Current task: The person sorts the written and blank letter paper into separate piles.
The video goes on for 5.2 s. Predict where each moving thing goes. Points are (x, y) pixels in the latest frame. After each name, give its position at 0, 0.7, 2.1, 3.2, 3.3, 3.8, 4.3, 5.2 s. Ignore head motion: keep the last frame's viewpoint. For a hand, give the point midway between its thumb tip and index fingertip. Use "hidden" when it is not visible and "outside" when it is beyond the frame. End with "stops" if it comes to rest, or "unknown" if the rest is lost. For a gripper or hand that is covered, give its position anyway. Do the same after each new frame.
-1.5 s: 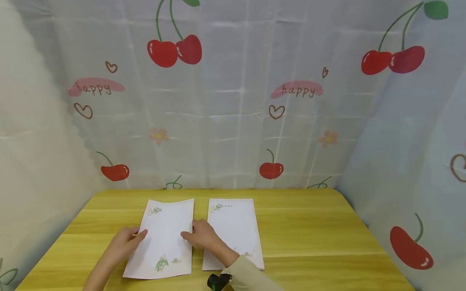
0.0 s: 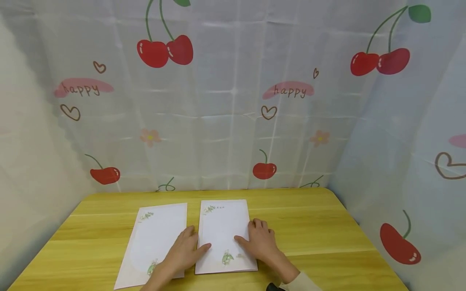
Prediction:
written floral letter paper: (225, 234) (225, 234) (290, 228) (303, 242) stops
left hand: (208, 241) (208, 238) (271, 235) (277, 249) (273, 245) (233, 233) (206, 236) (209, 232)
right hand: (245, 230) (245, 229) (313, 218) (316, 229) (311, 228) (266, 228) (249, 234) (247, 233)

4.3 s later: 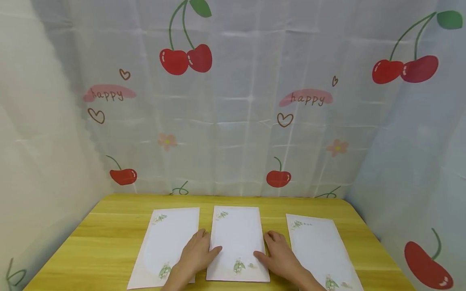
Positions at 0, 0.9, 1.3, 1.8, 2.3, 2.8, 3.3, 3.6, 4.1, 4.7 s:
blank floral letter paper: (237, 242) (238, 241) (234, 237) (216, 240) (216, 240) (215, 238) (209, 229) (194, 228) (175, 238) (170, 244)
left hand: (217, 242) (220, 238) (215, 232) (185, 234) (194, 249) (195, 239) (187, 232) (170, 233) (150, 245) (150, 250)
right hand: (261, 243) (259, 242) (256, 237) (224, 238) (244, 240) (241, 240) (235, 233) (224, 226) (203, 235) (194, 238)

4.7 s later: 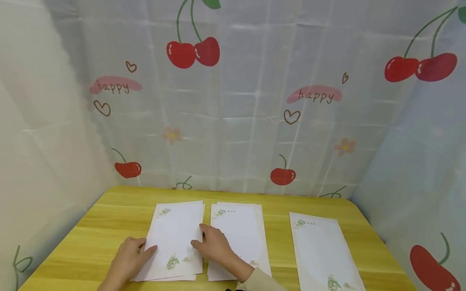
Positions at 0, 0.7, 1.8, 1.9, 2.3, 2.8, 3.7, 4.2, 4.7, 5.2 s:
written floral letter paper: (239, 238) (239, 238) (239, 240) (239, 241) (240, 240) (257, 234) (322, 247) stops
left hand: (154, 244) (180, 238) (221, 250) (221, 247) (221, 239) (234, 239) (298, 247) (292, 256) (265, 236) (218, 240)
right hand: (198, 233) (237, 231) (261, 244) (262, 242) (263, 235) (284, 234) (352, 252) (349, 258) (303, 239) (262, 242)

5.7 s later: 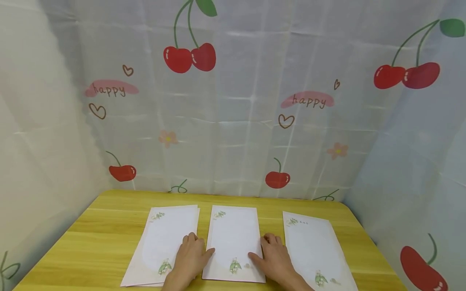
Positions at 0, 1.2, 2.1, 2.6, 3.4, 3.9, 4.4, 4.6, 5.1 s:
blank floral letter paper: (234, 242) (230, 237) (167, 244) (164, 250) (163, 246) stops
left hand: (211, 253) (207, 236) (139, 249) (135, 257) (168, 249) (205, 251) (214, 252) (215, 253) (218, 237)
right hand: (256, 247) (253, 235) (196, 244) (192, 259) (207, 244) (254, 245) (258, 248) (258, 248) (261, 242)

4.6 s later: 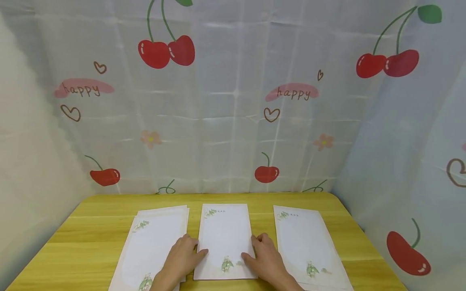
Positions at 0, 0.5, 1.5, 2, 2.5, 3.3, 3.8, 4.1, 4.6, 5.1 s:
written floral letter paper: (224, 240) (227, 239) (281, 238) (306, 244) stops
left hand: (205, 254) (208, 237) (261, 239) (285, 245) (288, 256) (253, 240) (209, 242) (207, 247) (209, 247) (204, 236)
right hand: (249, 245) (252, 238) (307, 242) (332, 247) (336, 253) (308, 243) (261, 243) (252, 245) (248, 245) (250, 237)

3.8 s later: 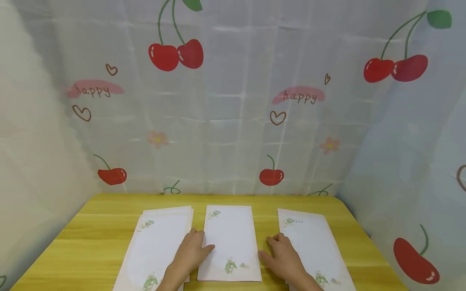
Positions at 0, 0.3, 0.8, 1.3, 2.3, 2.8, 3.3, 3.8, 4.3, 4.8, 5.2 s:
blank floral letter paper: (229, 241) (229, 241) (230, 241) (229, 239) (166, 249) stops
left hand: (213, 243) (211, 248) (213, 248) (209, 236) (141, 245) (153, 243) (198, 238) (208, 251) (211, 254) (212, 246) (209, 238)
right hand: (265, 246) (256, 247) (252, 248) (254, 240) (192, 257) (210, 242) (254, 241) (257, 248) (254, 250) (255, 244) (256, 242)

